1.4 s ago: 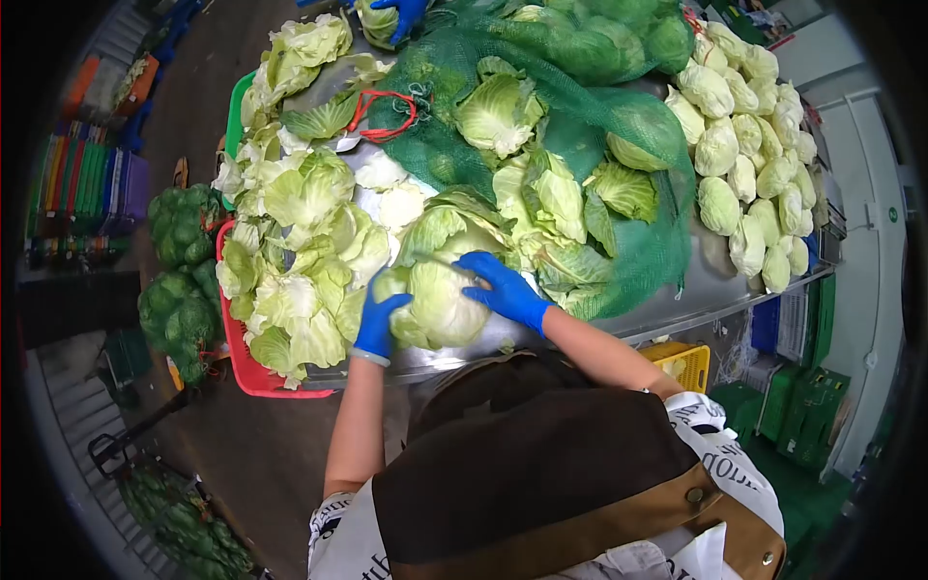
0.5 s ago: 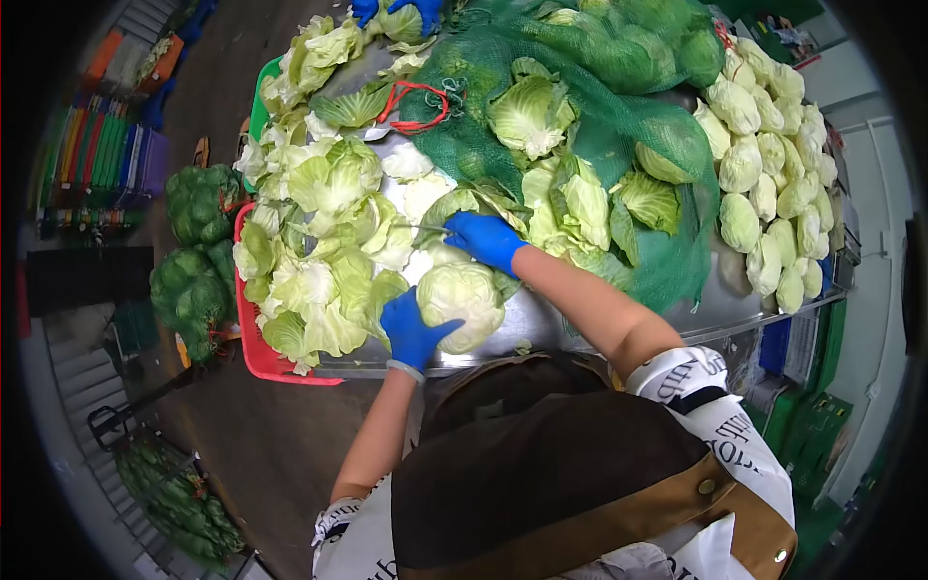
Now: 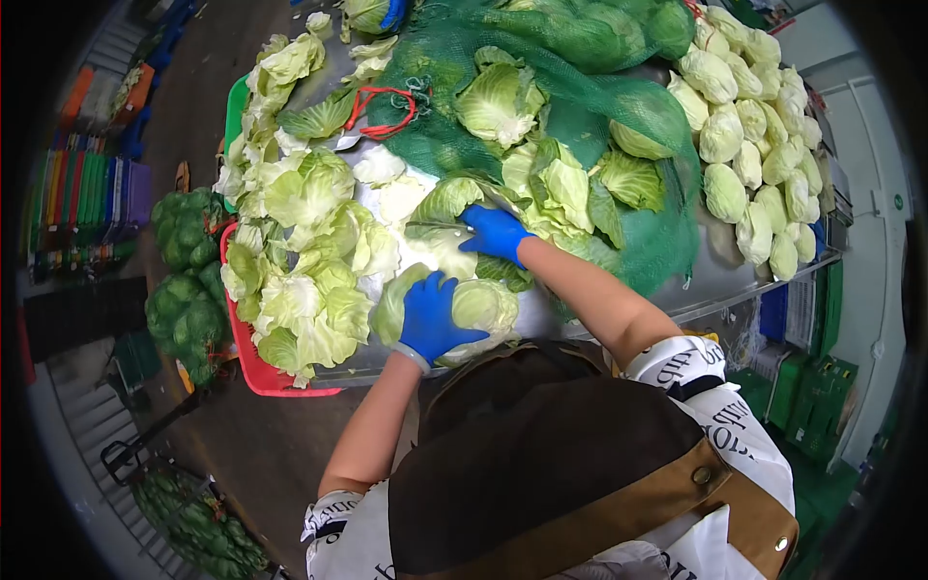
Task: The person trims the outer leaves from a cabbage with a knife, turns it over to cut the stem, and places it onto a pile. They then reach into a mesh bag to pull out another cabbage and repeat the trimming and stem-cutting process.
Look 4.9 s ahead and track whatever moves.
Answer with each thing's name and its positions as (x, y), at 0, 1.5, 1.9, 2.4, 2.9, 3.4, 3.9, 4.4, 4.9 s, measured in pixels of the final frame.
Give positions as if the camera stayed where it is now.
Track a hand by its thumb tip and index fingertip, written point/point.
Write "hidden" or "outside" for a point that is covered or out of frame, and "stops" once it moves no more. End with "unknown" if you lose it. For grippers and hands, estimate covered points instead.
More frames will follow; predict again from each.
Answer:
large pale green cabbage: (473, 312) (456, 284) (451, 301) (450, 293) (458, 303) (456, 310) (402, 290) (457, 331) (449, 312)
knife with wooden handle: (452, 226) (518, 222) (459, 259) (475, 245) (456, 257) (464, 243) (481, 226) (476, 263) (471, 267)
left hand: (480, 334)/(453, 276) (395, 321)/(379, 254) (435, 292)/(424, 276) (431, 294)/(420, 279) (443, 297)/(421, 283) (447, 307)/(420, 289) (381, 325)/(366, 297) (446, 332)/(414, 297) (405, 319)/(412, 294)
right hand: (463, 241)/(460, 224) (505, 278)/(494, 240) (478, 278)/(469, 258) (479, 259)/(476, 243) (475, 279)/(466, 248) (469, 264)/(469, 246) (474, 253)/(478, 225) (490, 321)/(485, 271) (508, 269)/(506, 246)

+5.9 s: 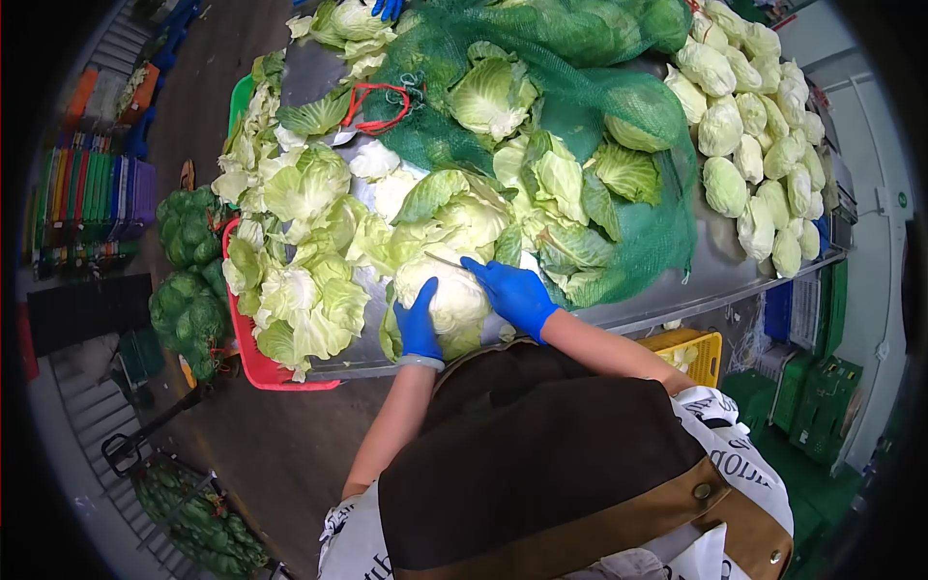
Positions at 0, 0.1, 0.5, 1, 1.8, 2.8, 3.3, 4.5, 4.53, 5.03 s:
large pale green cabbage: (442, 296) (443, 294) (445, 285) (446, 285) (461, 335) (462, 279) (451, 259) (414, 306) (412, 307) (484, 310)
knife with wooden handle: (454, 265) (452, 256) (450, 248) (449, 247) (467, 292) (478, 291) (484, 291) (564, 248) (560, 245) (590, 271)
left hand: (434, 282)/(419, 273) (439, 282)/(420, 272) (441, 278)/(419, 270) (445, 276)/(419, 269) (436, 353)/(421, 289) (439, 300)/(420, 241) (437, 282)/(410, 226) (381, 275)/(433, 226) (379, 277)/(433, 227) (397, 289)/(471, 275)
right hand: (486, 281)/(467, 261) (481, 275)/(465, 255) (474, 263)/(463, 247) (474, 262)/(463, 244) (477, 320)/(472, 261) (525, 291)/(541, 243) (534, 305)/(524, 289) (544, 295)/(563, 242) (535, 302)/(553, 244) (560, 326)/(555, 280)

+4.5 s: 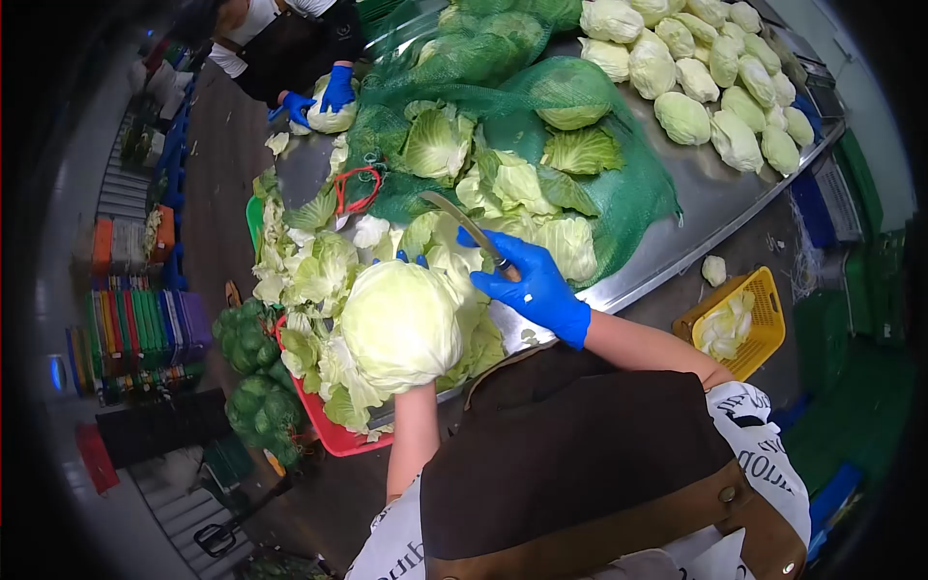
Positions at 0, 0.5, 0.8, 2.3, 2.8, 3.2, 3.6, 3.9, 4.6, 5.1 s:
large pale green cabbage: (402, 325) (451, 309) (507, 323) (757, 116) (790, 129) stops
knife with wooden handle: (473, 231) (521, 243) (605, 280) (799, 333) (757, 336) (727, 359) (728, 364) (731, 357) (817, 304) (830, 295)
small whitish cabbage: (713, 271) (713, 271) (713, 271) (713, 271) (713, 271) (713, 271) (713, 273) (711, 271) (820, 285) (839, 276)
left hand: (355, 302)/(392, 258) (371, 307)/(433, 284) (474, 311)/(507, 304) (774, 105)/(760, 85) (760, 254)/(759, 250) (707, 261)/(701, 251) (711, 275)/(708, 270) (708, 270)/(701, 262) (804, 287)/(809, 273) (827, 285)/(831, 259)
right hand: (471, 282)/(468, 232) (504, 296)/(498, 263) (572, 305)/(570, 292) (795, 325)/(791, 326) (757, 329)/(750, 330) (729, 352)/(720, 351) (732, 360)/(719, 358) (732, 354)/(718, 352) (820, 304)/(810, 297) (836, 282)/(825, 270)

